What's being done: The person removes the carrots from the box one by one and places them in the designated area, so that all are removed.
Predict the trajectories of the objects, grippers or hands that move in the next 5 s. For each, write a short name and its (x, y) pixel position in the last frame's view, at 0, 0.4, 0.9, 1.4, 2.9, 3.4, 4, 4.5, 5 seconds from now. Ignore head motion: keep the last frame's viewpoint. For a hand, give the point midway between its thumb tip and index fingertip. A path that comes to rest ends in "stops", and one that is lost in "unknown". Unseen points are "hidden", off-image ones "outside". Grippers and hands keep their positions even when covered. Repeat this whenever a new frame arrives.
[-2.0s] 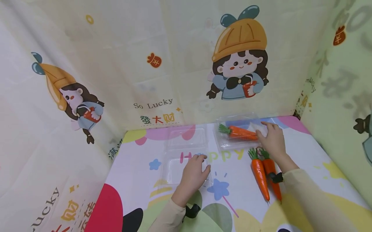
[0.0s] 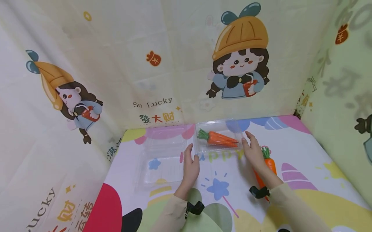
clear plastic clamshell carrot box: (219, 137) (219, 137) (220, 145) (219, 152) stops
orange toy carrot: (217, 137) (217, 137) (219, 145) (218, 152) (218, 153) stops
orange toy carrot: (217, 141) (217, 141) (218, 150) (218, 157) (218, 158) stops
left hand: (195, 150) (197, 151) (197, 160) (194, 166) (195, 170) (196, 171) (196, 168) (197, 167) (197, 159)
right hand: (245, 135) (248, 141) (247, 153) (249, 165) (249, 166) (250, 166) (250, 166) (250, 166) (252, 162)

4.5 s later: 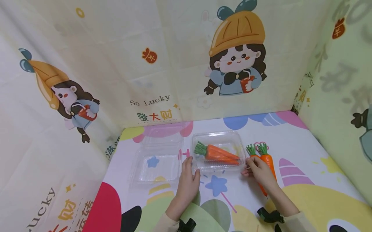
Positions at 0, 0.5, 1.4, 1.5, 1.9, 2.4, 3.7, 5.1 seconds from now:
orange toy carrot: (217, 152) (217, 152) (216, 154) (216, 155) (218, 159) stops
orange toy carrot: (217, 157) (218, 159) (215, 163) stops
left hand: (195, 164) (195, 156) (189, 136) (189, 135) (190, 137) (193, 144) (192, 163) (192, 166)
right hand: (248, 162) (250, 159) (247, 164) (247, 165) (250, 169) (250, 171) (231, 168) (219, 169)

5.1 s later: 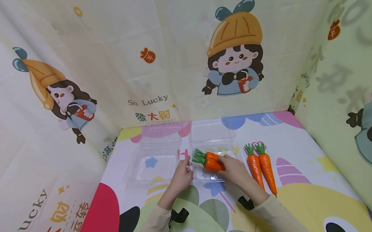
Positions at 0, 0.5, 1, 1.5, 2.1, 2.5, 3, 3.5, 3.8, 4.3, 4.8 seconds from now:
orange toy carrot: (216, 159) (215, 160) (216, 151) (222, 147) (224, 149) (227, 153) (234, 154) (249, 155) (262, 155) (275, 163) (282, 168)
right hand: (218, 169) (218, 168) (219, 155) (223, 151) (225, 153) (227, 156) (235, 158) (251, 158) (264, 159) (279, 166) (287, 170)

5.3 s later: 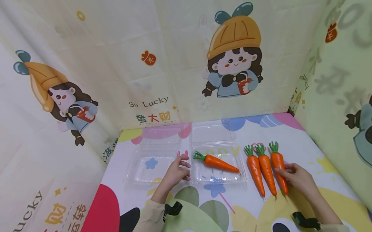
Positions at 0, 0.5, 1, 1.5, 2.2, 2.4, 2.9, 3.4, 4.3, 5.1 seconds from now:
right hand: (284, 169) (285, 168) (287, 164) (284, 158) (256, 149) (246, 149) (226, 157) (215, 166) (215, 164) (214, 160)

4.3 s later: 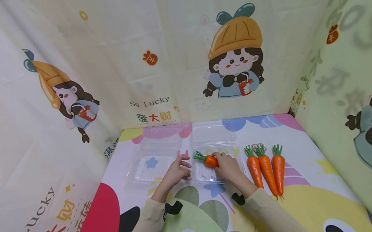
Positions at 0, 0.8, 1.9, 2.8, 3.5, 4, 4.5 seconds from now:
orange toy carrot: (216, 162) (215, 160) (221, 150) (239, 153) (262, 156) (282, 163) (292, 169)
right hand: (215, 164) (214, 160) (222, 149) (241, 152) (266, 155) (287, 162) (298, 167)

